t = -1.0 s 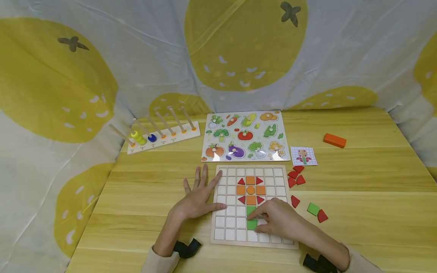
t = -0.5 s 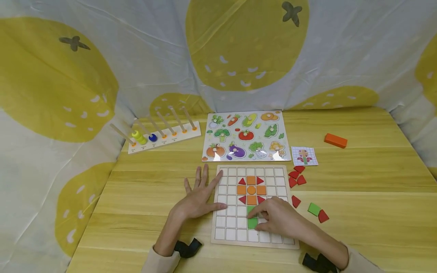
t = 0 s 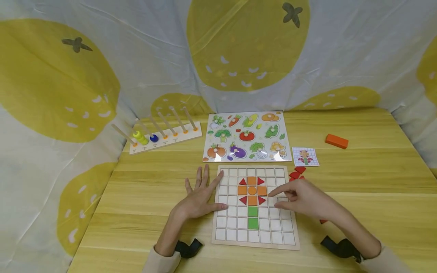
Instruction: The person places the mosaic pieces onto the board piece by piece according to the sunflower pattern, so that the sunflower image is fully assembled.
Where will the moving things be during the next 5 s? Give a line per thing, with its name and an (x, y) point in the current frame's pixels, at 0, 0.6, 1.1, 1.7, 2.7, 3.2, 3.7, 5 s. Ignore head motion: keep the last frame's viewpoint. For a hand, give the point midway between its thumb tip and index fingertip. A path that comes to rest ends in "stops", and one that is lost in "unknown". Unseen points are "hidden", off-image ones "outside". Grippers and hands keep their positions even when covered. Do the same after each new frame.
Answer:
green square tile: (315, 210) (315, 210) (310, 196) (310, 192) (257, 232) (256, 236) stops
right hand: (268, 205) (308, 207) (306, 197) (307, 194) (254, 235) (251, 239) (246, 240) (301, 186)

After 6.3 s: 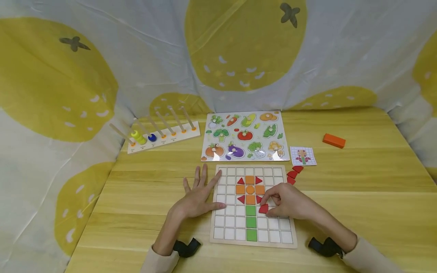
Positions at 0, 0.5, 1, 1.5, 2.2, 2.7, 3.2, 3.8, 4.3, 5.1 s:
red quarter-circle tile: (298, 169) (298, 169) (298, 169) (298, 169) (298, 169) (299, 171) (300, 173) (302, 175) (285, 181) (273, 211)
right hand: (259, 212) (258, 213) (257, 214) (257, 213) (295, 174) (298, 174) (299, 176) (297, 178) (281, 186) (268, 214)

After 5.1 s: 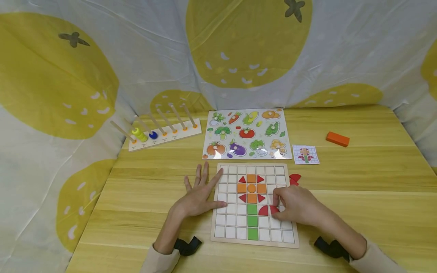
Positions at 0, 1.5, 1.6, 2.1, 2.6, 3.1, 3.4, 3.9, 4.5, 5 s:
red quarter-circle tile: (295, 177) (295, 177) (295, 177) (295, 177) (295, 177) (301, 183) (303, 184) (310, 184) stops
red quarter-circle tile: (293, 183) (293, 183) (293, 183) (293, 183) (293, 183) (293, 183) (294, 186) (301, 187) (299, 184) (297, 184)
right hand: (270, 213) (265, 212) (266, 211) (268, 209) (292, 181) (294, 186) (290, 187) (299, 189) (297, 185) (294, 187)

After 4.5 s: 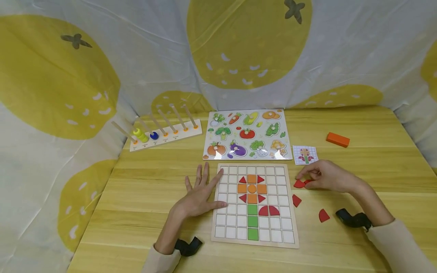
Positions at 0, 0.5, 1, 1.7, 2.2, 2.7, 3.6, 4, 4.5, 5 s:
red quarter-circle tile: (299, 184) (297, 185) (297, 185) (266, 218) (263, 222) stops
right hand: (297, 186) (294, 187) (292, 188) (259, 222) (257, 224) (256, 223) (260, 214) (300, 182) (304, 187) (299, 189)

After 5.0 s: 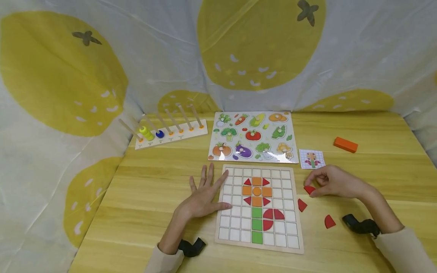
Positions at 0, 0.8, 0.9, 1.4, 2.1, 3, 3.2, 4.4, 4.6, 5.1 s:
red quarter-circle tile: (309, 190) (259, 207) (253, 210) (247, 210) stops
right hand: (305, 193) (253, 210) (248, 213) (242, 212) (240, 212) (240, 211) (240, 212) (276, 198) (295, 203) (299, 203)

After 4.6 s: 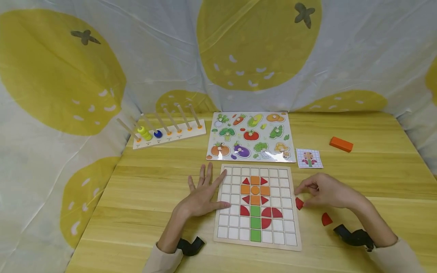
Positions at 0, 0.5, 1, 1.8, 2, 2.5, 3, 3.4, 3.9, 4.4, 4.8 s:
red quarter-circle tile: (299, 203) (302, 199) (303, 193) (303, 188) (304, 184) (267, 190) (236, 209) stops
right hand: (292, 201) (297, 201) (303, 197) (299, 192) (301, 187) (265, 193) (233, 212) stops

